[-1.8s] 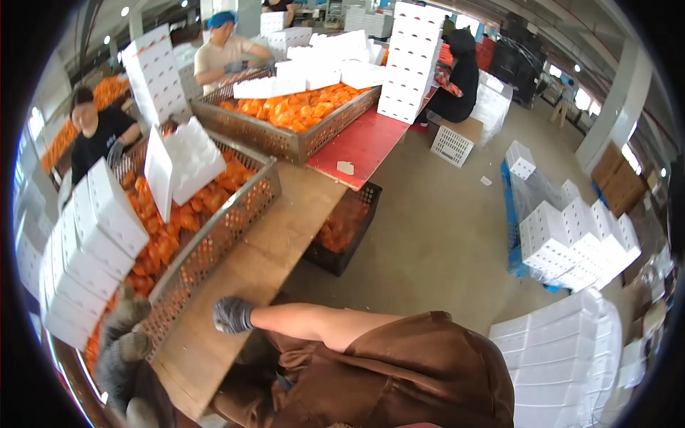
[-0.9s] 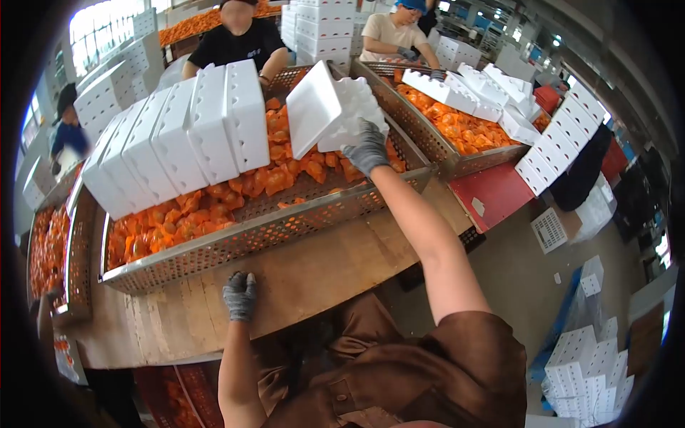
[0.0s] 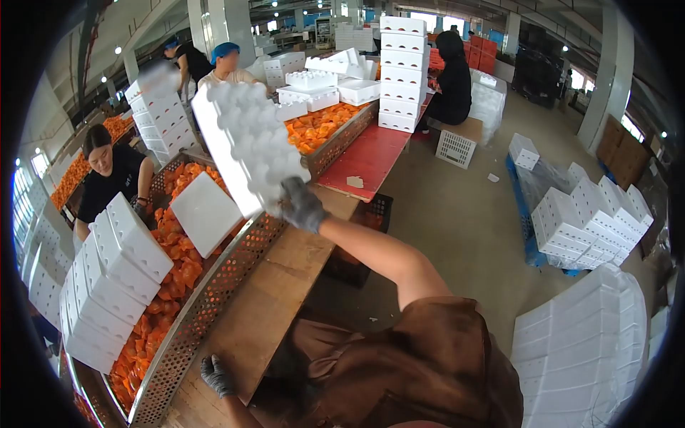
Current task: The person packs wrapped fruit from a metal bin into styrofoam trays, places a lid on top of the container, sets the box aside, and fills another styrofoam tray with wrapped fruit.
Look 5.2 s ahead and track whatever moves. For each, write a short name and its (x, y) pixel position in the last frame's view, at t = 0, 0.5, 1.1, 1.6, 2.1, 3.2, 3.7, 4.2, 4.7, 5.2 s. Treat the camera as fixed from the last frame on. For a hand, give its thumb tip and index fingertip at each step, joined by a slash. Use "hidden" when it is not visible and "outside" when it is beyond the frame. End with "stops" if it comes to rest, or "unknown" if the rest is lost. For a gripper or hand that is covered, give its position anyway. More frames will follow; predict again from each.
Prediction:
white styrofoam compartment tray: (252, 144) (260, 369) (240, 353) (256, 351) stops
orange-wrapped fruit: hidden hidden hidden hidden (138, 350) (131, 354) (193, 363) (207, 364) (212, 359) (211, 367)
orange-wrapped fruit: hidden hidden hidden hidden (159, 310) (178, 288) (203, 348) (212, 352) (214, 350) (213, 358)
left hand: (211, 356)/(216, 358) (195, 405)/(199, 397) (159, 396)/(159, 391) (157, 355)/(152, 350) (159, 351)/(148, 344) (132, 358)/(127, 351) (201, 368)/(185, 361) (209, 371)/(198, 358) (219, 374)/(216, 364) (207, 359)/(205, 369)
right hand: (271, 207)/(278, 187) (305, 343)/(298, 330) (263, 328)/(257, 321) (168, 319)/(153, 313) (156, 329)/(157, 324) (177, 289)/(172, 285) (211, 353)/(197, 339) (223, 354)/(212, 346) (223, 354)/(211, 344) (217, 356)/(215, 349)

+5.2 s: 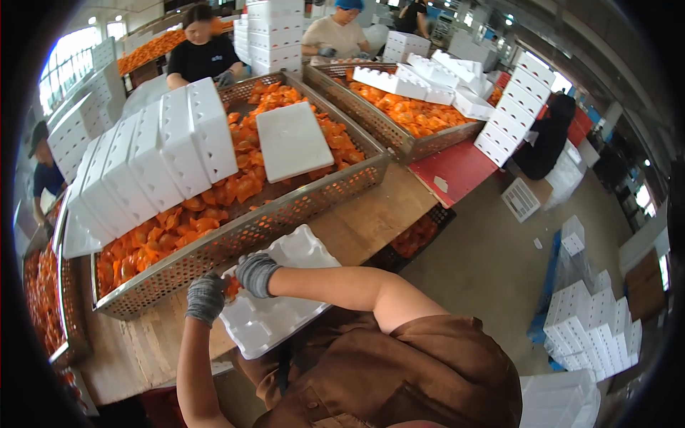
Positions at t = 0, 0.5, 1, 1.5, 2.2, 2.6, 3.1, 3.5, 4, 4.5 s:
orange-wrapped fruit: hidden hidden hidden hidden hidden (151, 235) (148, 248) (271, 244) (279, 253) (283, 253)
orange-wrapped fruit: hidden hidden hidden hidden hidden (204, 196) (305, 214) (301, 221) (291, 244) (294, 244)
left hand: (229, 280)/(219, 289) (225, 287)/(225, 282) (230, 294)/(232, 283) (222, 297)/(227, 284) (162, 234)/(140, 233) (155, 233)/(139, 229) (145, 249)/(136, 233) (273, 256)/(266, 232) (280, 258)/(278, 248) (279, 259)/(278, 249)
right hand: (244, 282)/(244, 274) (254, 286)/(247, 276) (223, 288)/(238, 277) (243, 286)/(246, 276) (212, 228)/(209, 213) (198, 212)/(201, 196) (303, 218)/(296, 203) (304, 232)/(301, 212) (299, 248)/(291, 233) (300, 248)/(295, 235)

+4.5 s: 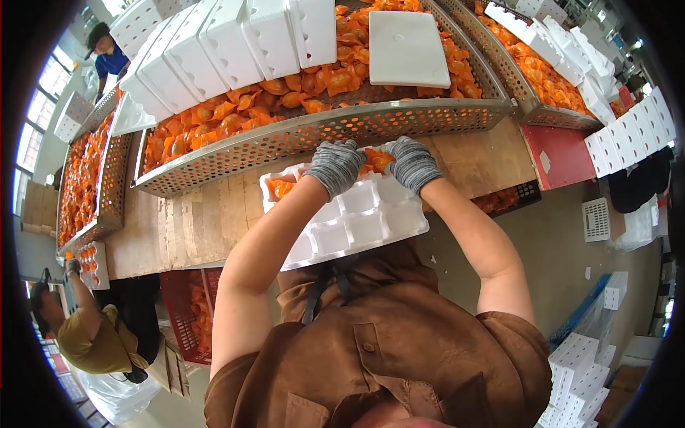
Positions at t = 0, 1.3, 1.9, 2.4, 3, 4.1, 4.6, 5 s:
orange-wrapped fruit: (364, 166) (357, 173) (345, 170) stops
orange-wrapped fruit: hidden hidden hidden (240, 118) (213, 96) (295, 218) (293, 219) (283, 216)
orange-wrapped fruit: hidden hidden hidden (329, 90) (349, 155) (322, 204) (322, 207) (329, 210)
left hand: (356, 171)/(359, 160) (352, 175)/(360, 168) (256, 105)/(255, 105) (267, 133)/(249, 131) (204, 102)/(222, 85) (291, 215)/(295, 203) (288, 217)/(295, 211) (209, 142)/(192, 141)
right hand: (385, 167)/(384, 150) (383, 164)/(385, 156) (342, 99)/(348, 98) (320, 115)/(321, 103) (352, 166)/(334, 140) (317, 220)/(321, 201) (322, 211)/(328, 204) (269, 123)/(271, 103)

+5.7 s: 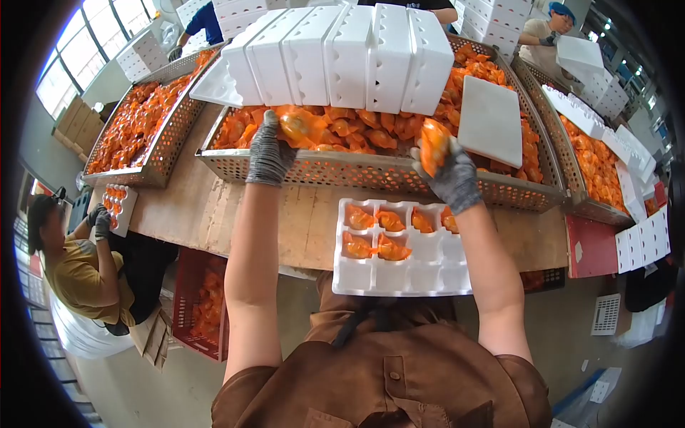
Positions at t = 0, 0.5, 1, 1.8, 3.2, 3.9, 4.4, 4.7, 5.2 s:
orange-wrapped fruit: (300, 127) (425, 221) (437, 250) (429, 252) (421, 248) stops
orange-wrapped fruit: (433, 146) (480, 239) (456, 245) (448, 247) (457, 249) stops
orange-wrapped fruit: hidden hidden hidden hidden (398, 122) (429, 243) (387, 270) stops
orange-wrapped fruit: hidden hidden hidden hidden (313, 112) (281, 164) (274, 172) (289, 189) (335, 244)
orange-wrapped fruit: hidden hidden hidden hidden (326, 110) (319, 141) (311, 166) (335, 190) (382, 252)
left hand: (271, 111)/(286, 111) (431, 240)/(432, 201) (426, 256)/(437, 238) (428, 257)/(436, 248) (319, 108)/(316, 110) (267, 161)/(279, 147) (260, 174)/(279, 156) (269, 190)/(295, 170) (305, 233)/(343, 216)
right hand: (454, 136)/(431, 132) (474, 252)/(482, 228) (459, 255)/(461, 240) (449, 246)/(453, 246) (412, 118)/(413, 120) (444, 233)/(433, 217) (388, 285)/(394, 262) (388, 279)/(392, 264) (387, 272)/(408, 227)

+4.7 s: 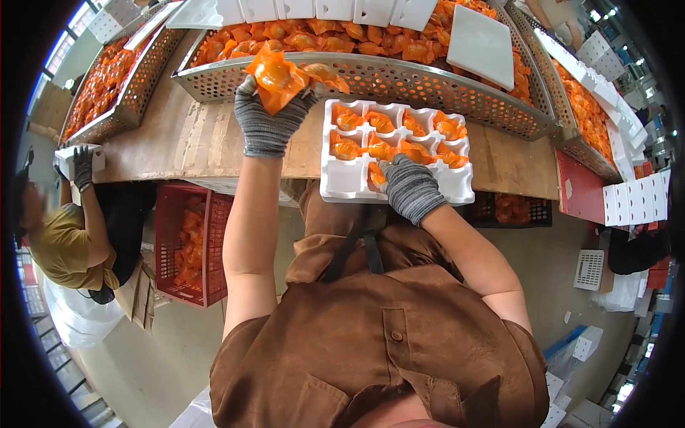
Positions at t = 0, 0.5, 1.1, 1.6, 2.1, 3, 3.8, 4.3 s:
orange-wrapped fruit: (274, 77) (326, 120) (340, 159) (356, 172) (355, 175) (355, 175) (349, 180) (344, 175)
orange-wrapped fruit: (324, 77) (379, 130) (436, 168) (419, 171) (411, 178) stops
left hand: (252, 77)/(281, 61) (294, 107)/(336, 92) (350, 180)/(351, 141) (343, 174)/(363, 160) (343, 172)/(359, 162) (339, 168)/(355, 161) (338, 172)/(357, 170) (343, 170)/(356, 161)
right hand: (381, 182)/(384, 166) (384, 159)/(406, 109) (429, 188)/(443, 160) (422, 188)/(431, 163) (424, 185)/(422, 175) (420, 188)/(420, 176) (423, 185)/(418, 173) (417, 171)/(419, 165)

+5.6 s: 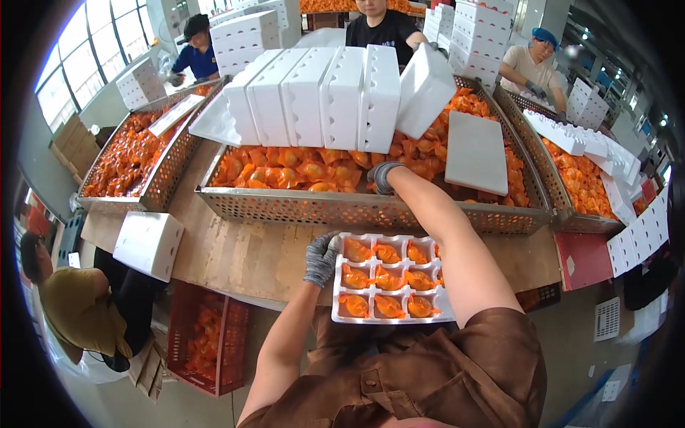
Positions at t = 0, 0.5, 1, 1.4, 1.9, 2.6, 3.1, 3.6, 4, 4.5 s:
white styrofoam compartment tray: (393, 278) (397, 284) (395, 281) (397, 280) (401, 279) (400, 281) (401, 279) (401, 278) (406, 307) (407, 298)
flat white styrofoam lid: (476, 152) (476, 152) (476, 152) (476, 152) (476, 152) (476, 152) (475, 153) (488, 142) (406, 279) (398, 271)
orange-wrapped fruit: (379, 171) (454, 273) (443, 305) (441, 304) (446, 304) stops
left hand: (336, 239)/(339, 235) (334, 238)/(336, 236) (335, 238)/(336, 235) (337, 240)/(339, 237) (337, 239)/(339, 236) (337, 240)/(339, 236) (336, 239)/(338, 237) (335, 239)/(337, 234) (303, 257)/(339, 252) (347, 284)/(338, 261)
right hand: (373, 185)/(364, 174) (458, 282)/(459, 264) (450, 312)/(451, 292) (451, 308)/(454, 302) (446, 309)/(451, 296) (453, 307)/(451, 300) (497, 179)/(520, 171) (526, 197)/(518, 188) (487, 252)/(480, 239) (451, 229)/(460, 215)

